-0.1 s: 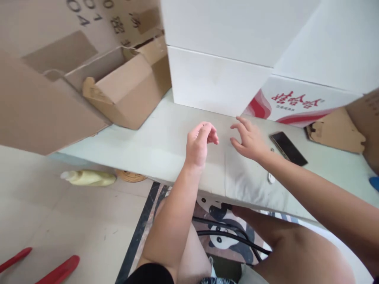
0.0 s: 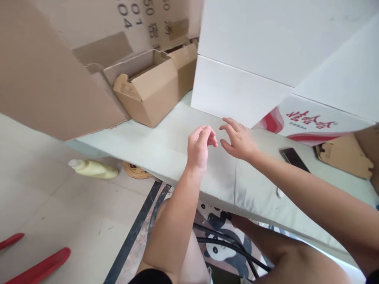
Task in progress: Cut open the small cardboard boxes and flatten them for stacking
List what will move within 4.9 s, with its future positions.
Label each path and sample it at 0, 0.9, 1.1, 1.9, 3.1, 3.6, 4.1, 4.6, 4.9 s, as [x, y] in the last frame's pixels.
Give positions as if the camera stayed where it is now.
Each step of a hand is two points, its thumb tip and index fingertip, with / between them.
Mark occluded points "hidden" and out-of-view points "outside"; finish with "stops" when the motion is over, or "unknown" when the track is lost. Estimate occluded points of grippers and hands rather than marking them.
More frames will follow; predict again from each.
small brown cardboard box: [144, 87] [165, 93] [172, 97] [251, 148] [219, 161] [218, 161] [219, 163] stops
left hand: [211, 126]/[214, 137] [146, 125]/[156, 137] [131, 122]/[145, 139] [232, 127]/[226, 127] [302, 133]/[275, 125] [262, 129]/[263, 126] [259, 125]/[258, 134] [267, 131]/[255, 126] [257, 134]/[257, 133]
right hand: [222, 140]/[218, 130] [160, 106]/[154, 97] [181, 113]/[176, 111] [319, 177]/[316, 186] [312, 202]/[305, 213] [313, 175]/[309, 184] [307, 185]/[297, 185] [294, 191]/[275, 172] [296, 199]/[272, 173]

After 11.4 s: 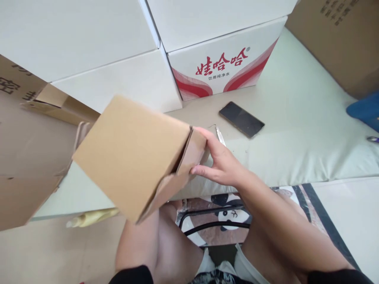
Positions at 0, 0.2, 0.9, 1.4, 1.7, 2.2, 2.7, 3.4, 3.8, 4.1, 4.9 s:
small brown cardboard box: [142, 156] [167, 125] [198, 143] [190, 148] stops
right hand: [188, 174]/[187, 130] [201, 155]/[203, 116] [206, 146]/[198, 125] [200, 154]/[189, 133] [197, 154]/[188, 133] [194, 154]/[188, 137] [192, 152]/[186, 146] [193, 149]/[189, 147] stops

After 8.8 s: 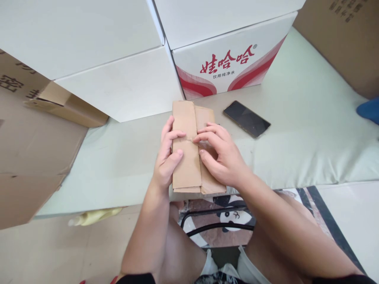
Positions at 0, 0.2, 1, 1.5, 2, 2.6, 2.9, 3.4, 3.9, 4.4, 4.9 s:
right hand: [203, 150]/[193, 146] [203, 150]/[193, 146] [203, 150]/[193, 146] [203, 150]/[193, 146] [204, 151]/[193, 146] [204, 151]/[193, 146] [204, 151]/[193, 146] [203, 151]/[193, 146] [204, 151]/[193, 146] [204, 151]/[192, 145] [200, 159]/[198, 165]

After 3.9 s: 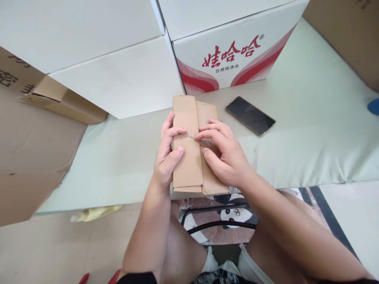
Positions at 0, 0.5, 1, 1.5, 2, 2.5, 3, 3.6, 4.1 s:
small brown cardboard box: [198, 146] [197, 145] [197, 148] [196, 145] [200, 155] [200, 155] [177, 158] [194, 160] [194, 158]
left hand: [184, 152]/[185, 135] [183, 151]/[184, 135] [184, 152]/[184, 136] [180, 151]/[183, 131] [195, 187]/[217, 160] [205, 202]/[221, 176] [146, 170]/[157, 165] [172, 180]/[182, 172] [177, 181]/[186, 172]
right hand: [206, 149]/[194, 143] [206, 149]/[194, 143] [202, 157]/[200, 164] [204, 152]/[195, 151] [200, 163]/[193, 162] [200, 169]/[198, 172] [206, 163]/[212, 177] [217, 173]/[228, 194] [198, 179]/[205, 188]

